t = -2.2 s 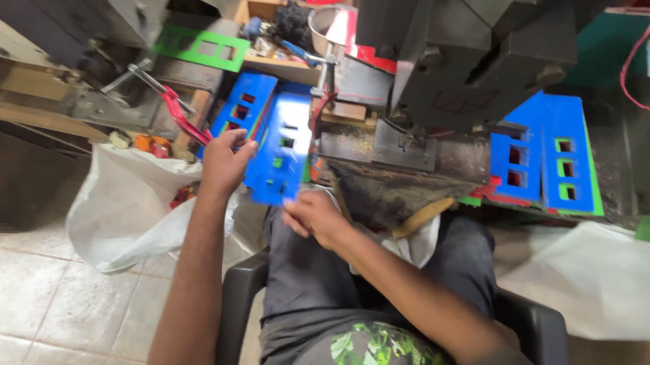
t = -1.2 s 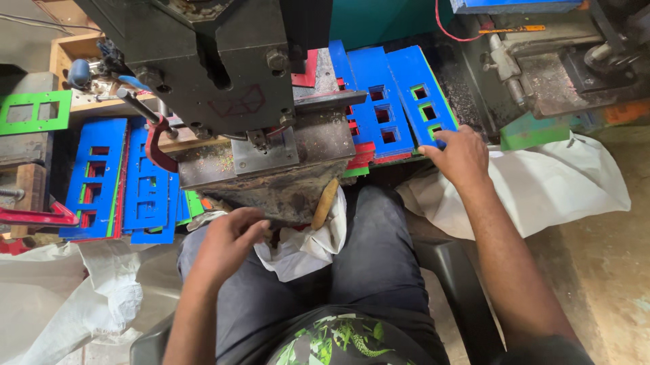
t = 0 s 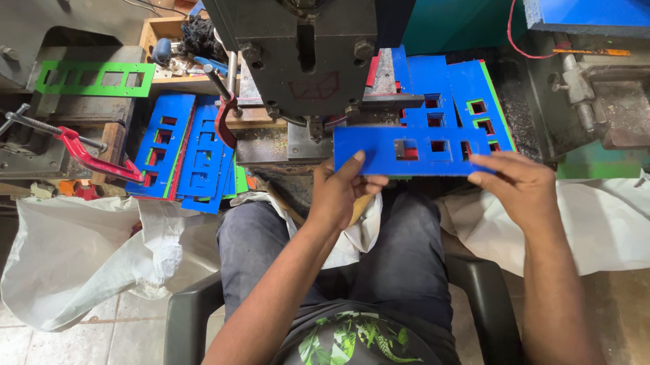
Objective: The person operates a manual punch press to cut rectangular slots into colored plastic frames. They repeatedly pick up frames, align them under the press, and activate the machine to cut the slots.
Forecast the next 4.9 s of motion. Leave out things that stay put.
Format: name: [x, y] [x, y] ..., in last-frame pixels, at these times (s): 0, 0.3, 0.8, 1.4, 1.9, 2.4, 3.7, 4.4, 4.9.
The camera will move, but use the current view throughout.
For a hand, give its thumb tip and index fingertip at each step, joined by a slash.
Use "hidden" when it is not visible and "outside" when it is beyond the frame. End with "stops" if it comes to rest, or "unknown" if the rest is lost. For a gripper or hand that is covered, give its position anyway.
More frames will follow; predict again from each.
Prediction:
blue slotted plastic frame: [411, 150] [404, 130] [402, 128] [395, 127] [387, 126] [343, 127] [341, 135] stops
left hand: [358, 154]/[372, 162] [372, 181]/[361, 164] [352, 191]/[343, 146] [335, 188]/[330, 146] [329, 188]/[322, 144] [283, 195]/[275, 146] [282, 201]/[272, 156] stops
right hand: [475, 178]/[479, 156] [458, 154]/[461, 135] [453, 149]/[466, 123] [447, 150]/[461, 124] [440, 149]/[453, 123] [393, 150]/[408, 125] [389, 156]/[403, 136] stops

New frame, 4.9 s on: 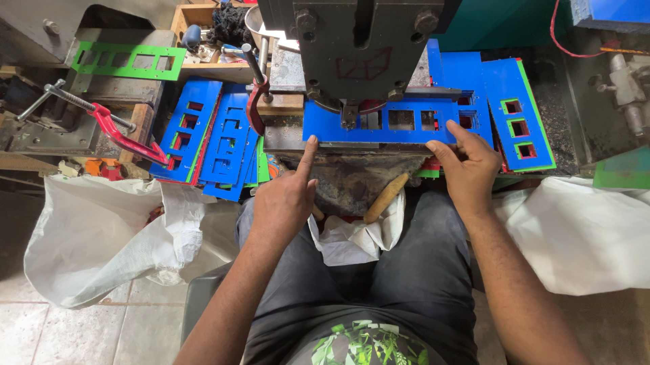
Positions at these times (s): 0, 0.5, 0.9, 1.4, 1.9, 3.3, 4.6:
blue slotted plastic frame: [380, 120] [381, 119] [381, 119] [381, 119] [382, 117] [384, 139] [225, 139]
left hand: [315, 186]/[309, 137] [316, 186]/[309, 136] [315, 185]/[310, 136] [315, 184]/[312, 135] [297, 129]/[298, 141] [302, 138]/[302, 161] [207, 189]/[208, 188]
right hand: [431, 144]/[448, 123] [432, 143]/[448, 122] [433, 143]/[449, 122] [434, 143]/[450, 123] [455, 117]/[460, 106] [454, 134]/[455, 117] [408, 184]/[410, 179]

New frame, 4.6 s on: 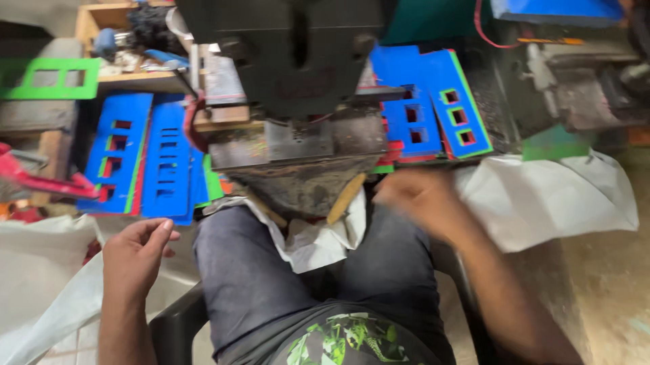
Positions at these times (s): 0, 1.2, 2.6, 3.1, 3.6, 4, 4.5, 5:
blue slotted plastic frame: [452, 102] [418, 207] [394, 124] [391, 124] [380, 123] [341, 126] stops
left hand: [170, 224]/[170, 222] [367, 196]/[385, 207] [346, 199]/[345, 152] [340, 200]/[340, 152] [335, 200]/[324, 152] [284, 203]/[274, 154] [291, 208]/[279, 161] [288, 209]/[277, 163]
right hand: [382, 195]/[382, 189] [510, 250]/[507, 218] [455, 148]/[470, 116] [451, 148]/[467, 118] [440, 148]/[457, 119] [397, 151]/[414, 122] [397, 154]/[414, 127] [396, 157]/[413, 129]

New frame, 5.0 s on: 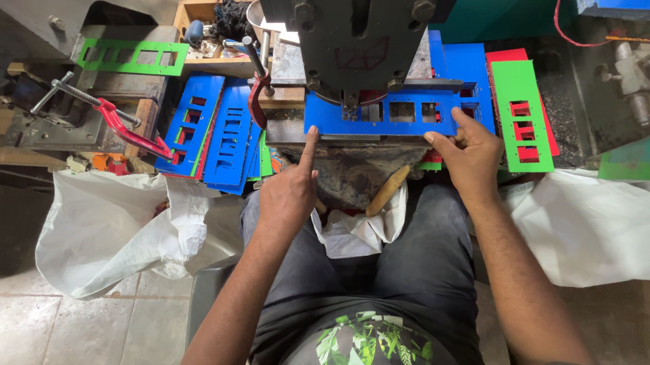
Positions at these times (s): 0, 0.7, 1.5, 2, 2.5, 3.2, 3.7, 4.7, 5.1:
blue slotted plastic frame: [382, 113] [381, 113] [381, 113] [380, 113] [377, 105] [379, 101] [381, 99] [381, 104] [349, 198]
left hand: [315, 176]/[309, 127] [316, 175]/[309, 128] [315, 176]/[308, 129] [315, 177]/[308, 129] [294, 109]/[301, 125] [301, 105]/[307, 121] [303, 103]/[308, 120] [304, 109]/[308, 129] [268, 181]/[268, 195]
right hand: [431, 136]/[453, 108] [431, 136]/[453, 108] [430, 137]/[452, 109] [429, 135]/[450, 109] [450, 95]/[449, 90] [448, 87]/[448, 85] [450, 82]/[448, 81] [447, 87]/[446, 84] [421, 212]/[419, 210]

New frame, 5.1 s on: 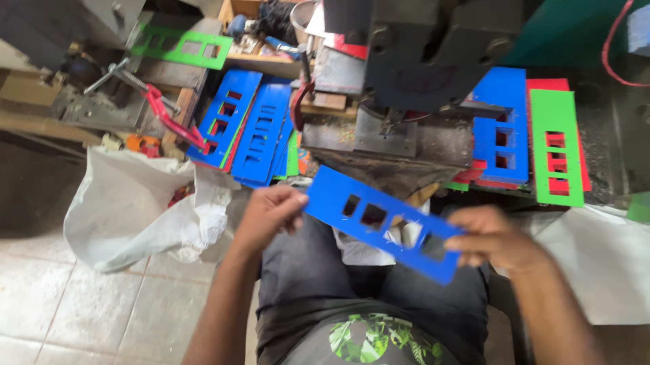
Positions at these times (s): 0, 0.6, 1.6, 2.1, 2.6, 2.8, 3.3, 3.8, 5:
blue slotted plastic frame: [382, 222] [269, 129] stops
green slotted plastic frame: [556, 145] [556, 145] [550, 149] [534, 164] [518, 177] [477, 190] [482, 143] [473, 133] [461, 131]
left hand: [304, 196]/[302, 209] [185, 147]/[192, 153] [278, 187]/[256, 176] [277, 165]/[273, 155] [368, 192]/[366, 201] [414, 187]/[423, 192] [431, 165]/[434, 167] [414, 192]/[419, 146] [393, 189]/[395, 143]
right hand: [450, 243]/[446, 240] [217, 160]/[220, 172] [557, 192]/[592, 179] unknown

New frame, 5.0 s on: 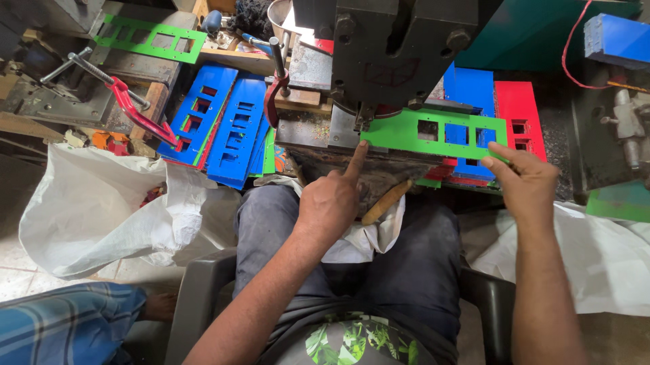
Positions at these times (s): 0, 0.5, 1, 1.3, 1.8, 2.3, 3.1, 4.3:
green slotted plastic frame: [434, 133] [390, 125] [383, 130] [381, 136] [381, 139] [336, 229] hidden [404, 232]
left hand: [359, 190]/[359, 140] [316, 184]/[316, 133] [310, 186]/[308, 140] [310, 191]/[308, 146] [303, 187]/[302, 141] [301, 262]/[321, 204] unknown
right hand: [484, 161]/[493, 144] [441, 155]/[449, 139] [432, 160]/[441, 143] [430, 165]/[439, 148] [428, 163]/[437, 153] [306, 230]/[342, 213] outside/[351, 325] [438, 236]/[450, 218]

